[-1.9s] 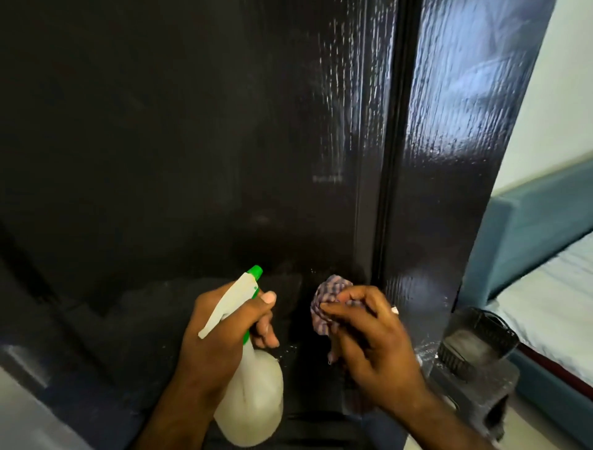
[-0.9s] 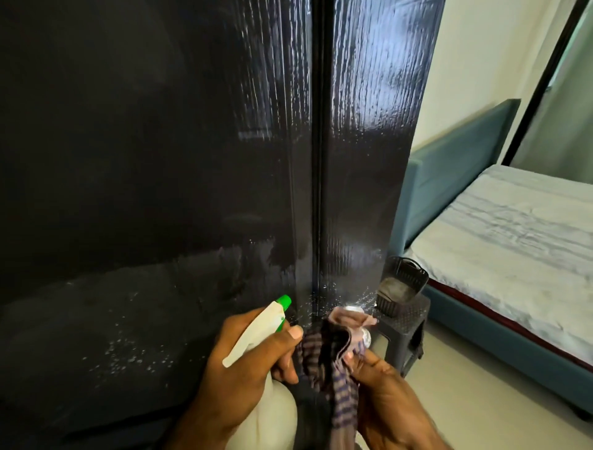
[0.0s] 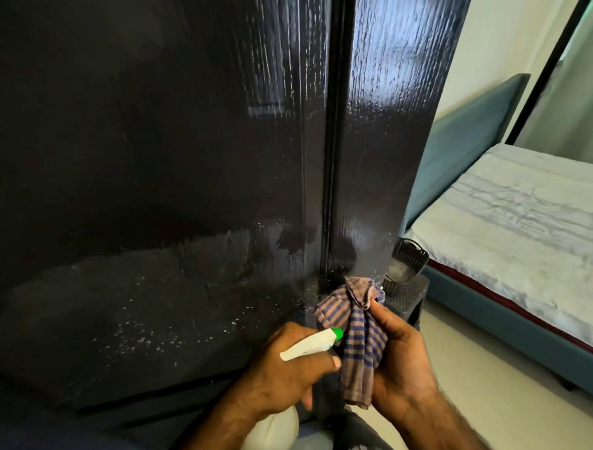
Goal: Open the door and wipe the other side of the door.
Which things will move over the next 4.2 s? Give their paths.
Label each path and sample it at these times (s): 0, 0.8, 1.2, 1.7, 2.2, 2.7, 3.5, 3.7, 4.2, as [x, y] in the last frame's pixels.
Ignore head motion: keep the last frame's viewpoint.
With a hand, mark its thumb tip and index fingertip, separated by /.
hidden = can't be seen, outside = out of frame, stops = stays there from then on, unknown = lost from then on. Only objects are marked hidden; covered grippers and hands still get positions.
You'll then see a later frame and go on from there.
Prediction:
white spray bottle with green nozzle: [280, 413] [216, 383] [191, 361] [78, 411] outside outside outside outside outside
pink and purple checked cloth: [357, 329] [321, 265] [313, 250] [209, 262] [152, 265] [61, 310] outside outside outside
dark glossy wooden door: [181, 204] [181, 204] [170, 181] [123, 180] [76, 156] [57, 153] outside outside outside
left hand: [339, 360]/[321, 348] [255, 320]/[242, 337] [220, 289]/[213, 312] [101, 312]/[106, 347] outside outside outside outside outside
right hand: [369, 300]/[340, 301] [312, 278]/[314, 260] [290, 276]/[285, 245] [219, 289]/[185, 255] [168, 299]/[140, 280] [109, 348]/[48, 316] outside outside outside

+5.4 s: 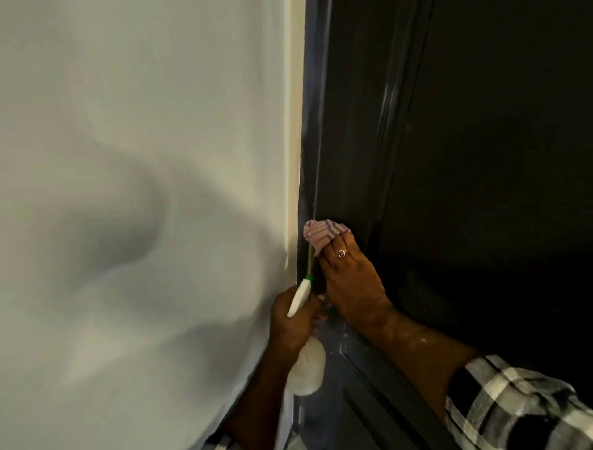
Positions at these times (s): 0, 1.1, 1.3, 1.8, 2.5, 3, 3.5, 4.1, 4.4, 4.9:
white spray bottle with green nozzle: [306, 353] [394, 445] outside outside outside outside outside outside [476, 448] [408, 406]
pink and purple checked cloth: [323, 234] outside outside outside outside outside outside outside outside [489, 314]
dark glossy wooden door: [463, 204] [565, 333] [580, 339] outside outside outside outside [576, 273] [557, 283] [537, 269]
left hand: [318, 295]/[317, 295] [442, 386]/[438, 398] [474, 403]/[473, 430] [521, 406]/[520, 420] outside outside outside outside [519, 404]/[507, 412] [429, 355]/[430, 366]
right hand: [323, 271]/[314, 236] outside outside outside outside outside outside outside [544, 384]/[590, 368] [451, 354]/[460, 328]

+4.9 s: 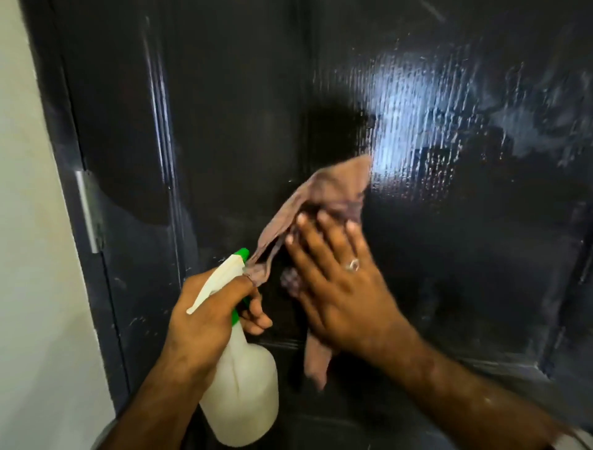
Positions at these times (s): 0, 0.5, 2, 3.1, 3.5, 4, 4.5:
white spray bottle with green nozzle: [238, 366] [206, 371] [111, 426] outside outside outside outside
pink and purple checked cloth: [322, 204] [267, 235] [161, 288] [125, 317] [106, 266] [99, 293] [190, 288]
dark glossy wooden door: [352, 139] [337, 163] [267, 164] [228, 199] stops
left hand: [258, 270]/[265, 292] [230, 278]/[233, 301] [127, 330]/[134, 338] [97, 365]/[98, 368] [110, 394]/[90, 392] [107, 420]/[91, 418] [145, 401]/[133, 395]
right hand: [297, 278]/[299, 236] [269, 288]/[262, 254] [193, 328]/[169, 296] [162, 358]/[127, 320] [112, 335]/[101, 290] [100, 333]/[101, 286] [186, 347]/[180, 299]

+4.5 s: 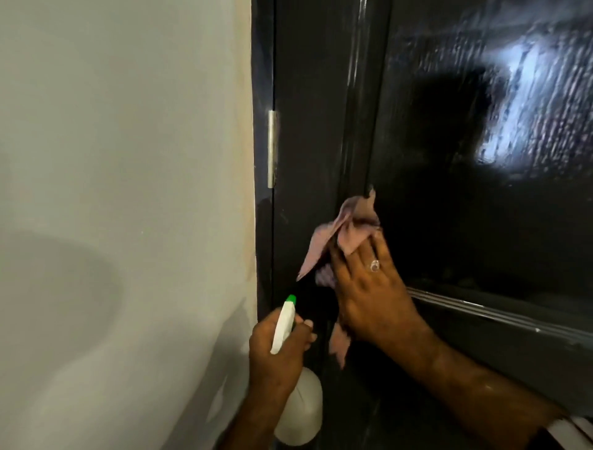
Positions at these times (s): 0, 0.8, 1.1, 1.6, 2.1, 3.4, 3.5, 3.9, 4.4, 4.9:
white spray bottle with green nozzle: [298, 385] outside outside outside outside outside outside outside outside [555, 426]
pink and purple checked cloth: [345, 232] [571, 359] outside outside outside outside outside outside outside outside
dark glossy wooden door: [463, 158] [463, 158] [463, 158] [463, 158] [463, 158] [580, 218] [572, 214] [573, 211] [561, 204] [541, 205]
left hand: [304, 322]/[297, 314] [398, 401]/[395, 402] outside outside outside outside outside outside outside outside
right hand: [337, 286]/[336, 240] [568, 409]/[584, 362] outside outside outside outside outside outside outside outside

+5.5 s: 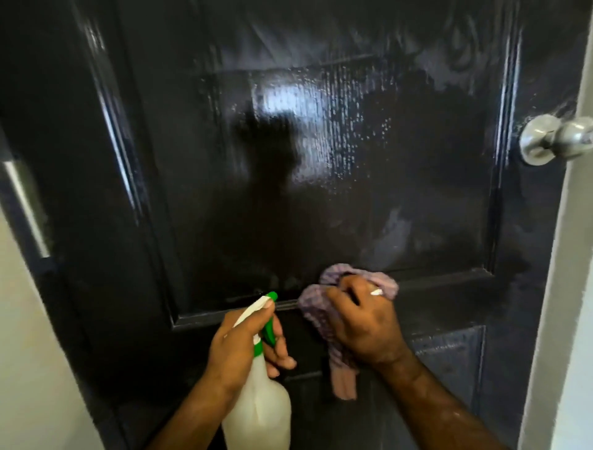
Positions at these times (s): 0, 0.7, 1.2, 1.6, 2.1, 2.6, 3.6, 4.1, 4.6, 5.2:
white spray bottle with green nozzle: [257, 385] [282, 389] [262, 390] [179, 439] [130, 442] [130, 447] outside outside outside outside
pink and purple checked cloth: [335, 292] [436, 221] [418, 200] [297, 236] [198, 284] [185, 283] [212, 373] [205, 387] [216, 405] [211, 366]
dark glossy wooden door: [306, 186] [301, 187] [304, 185] [309, 174] [262, 266] stops
left hand: [277, 302]/[284, 332] [295, 291]/[309, 326] [274, 288]/[287, 323] [194, 329]/[211, 362] [134, 329]/[161, 363] [129, 335]/[156, 366] [168, 392]/[170, 396] outside outside/[181, 447] [183, 444]/[173, 432]
right hand: [328, 301]/[326, 288] [437, 220]/[449, 207] [387, 210]/[409, 182] [294, 271]/[288, 232] [213, 311]/[183, 289] [194, 314]/[172, 289] [227, 398]/[206, 374] [211, 422]/[192, 386] outside/[209, 413] [207, 377]/[210, 372]

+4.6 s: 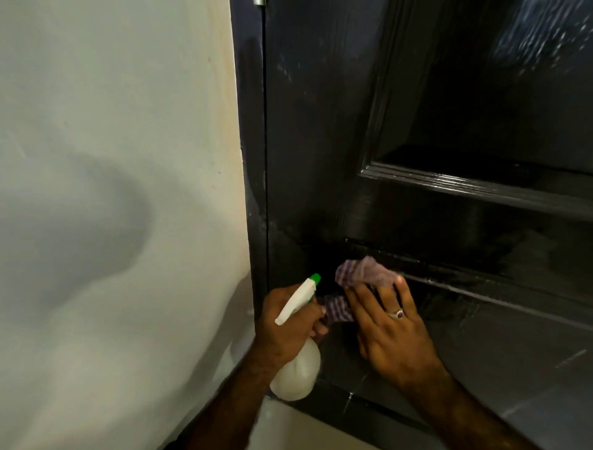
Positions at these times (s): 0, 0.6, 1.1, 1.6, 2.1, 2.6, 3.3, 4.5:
white spray bottle with green nozzle: [297, 357] [309, 348] [319, 371] outside outside outside outside outside
pink and purple checked cloth: [357, 278] [383, 238] [399, 273] outside outside outside outside outside
dark glossy wooden door: [445, 139] [445, 139] [445, 139] [445, 139] [445, 139] [445, 139] [583, 119] outside
left hand: [317, 304]/[318, 297] [327, 298]/[316, 282] [335, 321]/[326, 310] outside/[463, 448] outside outside outside outside
right hand: [355, 323]/[348, 282] [377, 247]/[378, 244] [399, 297]/[401, 275] outside outside outside outside outside

